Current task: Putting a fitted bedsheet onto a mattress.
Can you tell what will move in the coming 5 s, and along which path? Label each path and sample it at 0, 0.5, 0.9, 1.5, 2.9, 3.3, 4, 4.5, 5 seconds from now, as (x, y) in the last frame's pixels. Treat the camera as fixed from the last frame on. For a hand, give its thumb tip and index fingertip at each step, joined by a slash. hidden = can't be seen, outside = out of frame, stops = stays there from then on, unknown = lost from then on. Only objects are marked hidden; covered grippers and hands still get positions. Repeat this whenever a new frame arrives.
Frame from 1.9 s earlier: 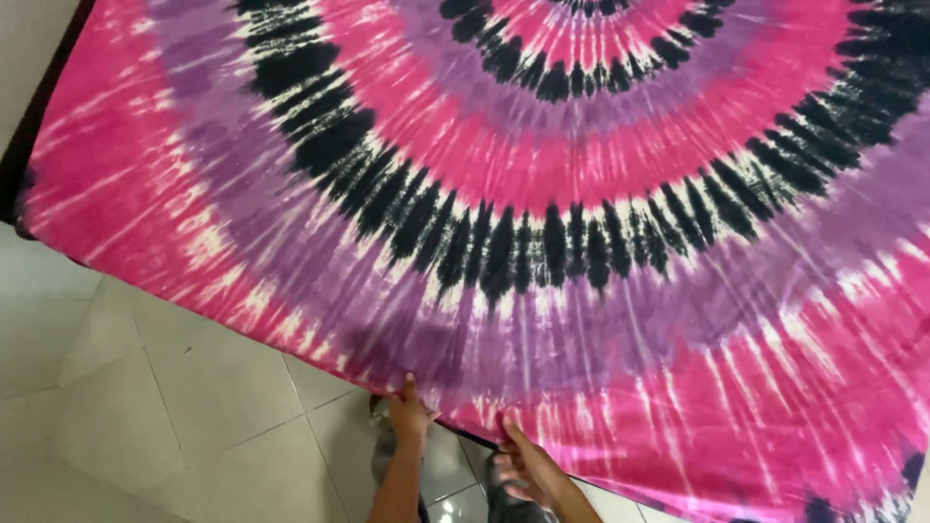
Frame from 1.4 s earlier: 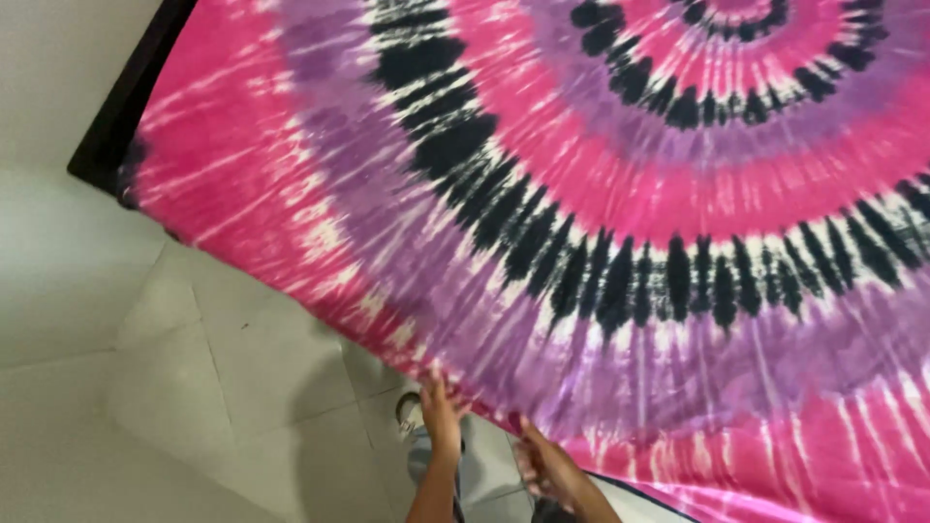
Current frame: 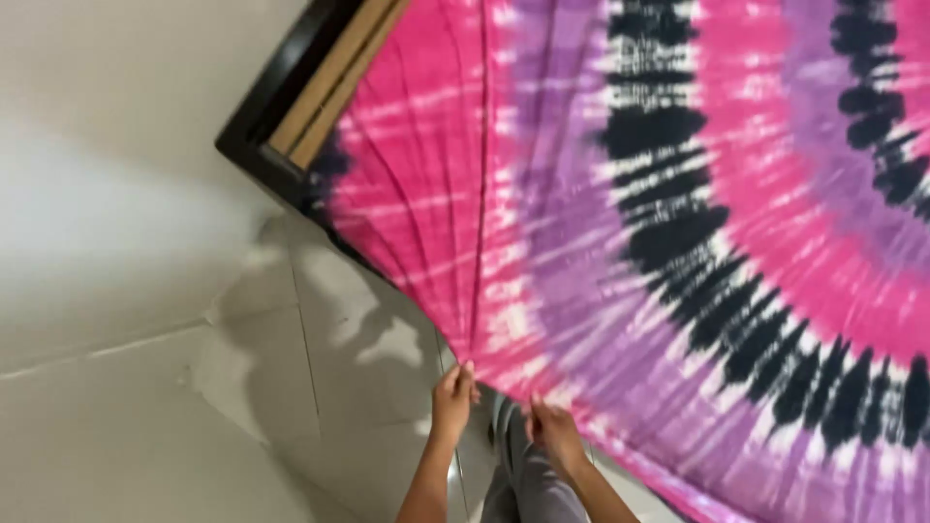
pink, purple and black tie-dye fitted sheet: (668, 225) (636, 133) (621, 117) (560, 113) (550, 135) (566, 124) (636, 200) (670, 237) (706, 277)
left hand: (467, 363)/(476, 375) (392, 312)/(403, 333) (345, 245)/(352, 255) (303, 197)/(323, 214) (330, 210)/(334, 218) (256, 243)/(271, 268) (341, 275)/(348, 291) (447, 295)/(446, 321) (510, 365)/(505, 365)
right hand: (538, 392)/(523, 417) (480, 374)/(470, 394) (474, 379)/(459, 393) (413, 327)/(407, 341) (361, 230)/(340, 239) (361, 266)/(354, 286) (526, 372)/(503, 367) (606, 419)/(577, 412) (699, 505)/(668, 481)

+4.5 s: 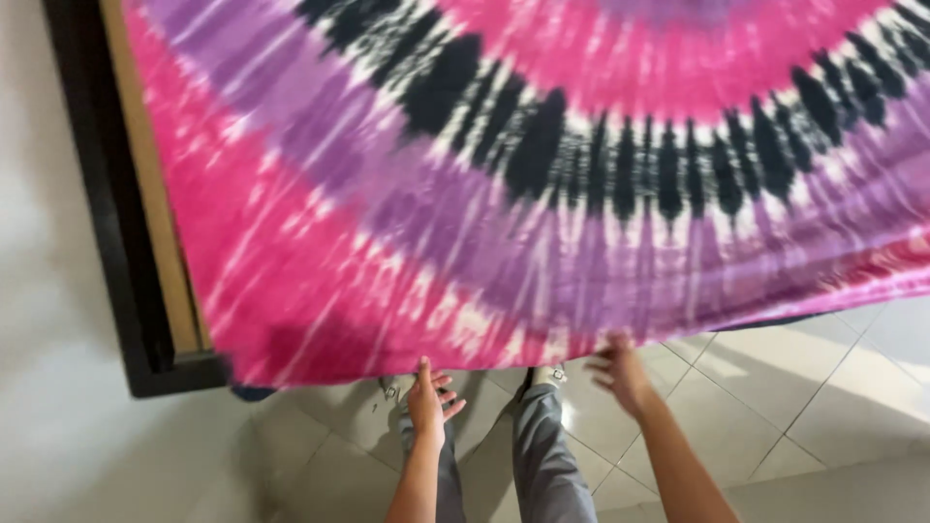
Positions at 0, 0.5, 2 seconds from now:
pink, purple and black tie-dye fitted sheet: (538, 167) (598, 158) (790, 94)
left hand: (425, 362)/(445, 376) (522, 357)/(521, 356) (727, 328)/(734, 352)
right hand: (622, 337)/(601, 344) (745, 331)/(710, 331) (898, 291)/(876, 322)

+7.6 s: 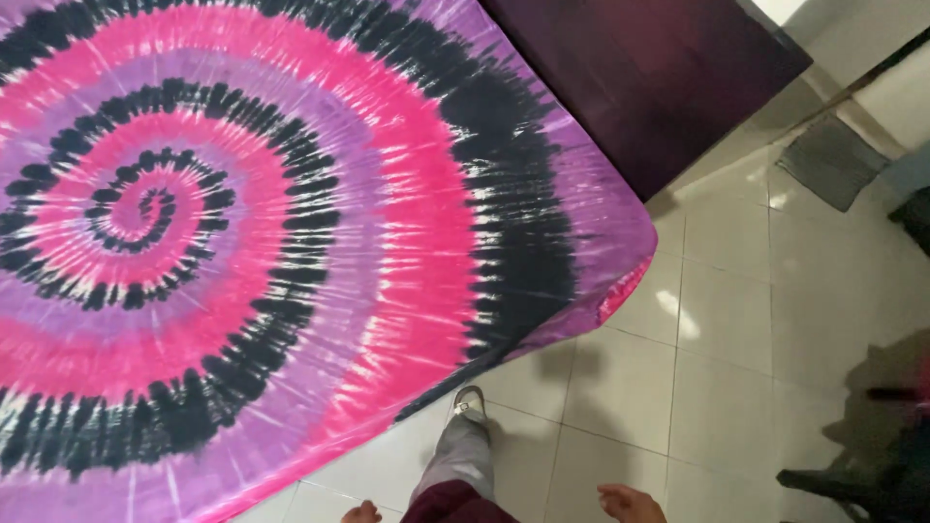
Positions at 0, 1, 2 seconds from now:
pink, purple and black tie-dye fitted sheet: (276, 240) (410, 248) (398, 246)
left hand: (372, 489)/(380, 501) (545, 321)/(567, 339) (582, 295)/(594, 301)
right hand: (604, 492)/(601, 484) (590, 284)/(588, 285) (627, 232)/(635, 236)

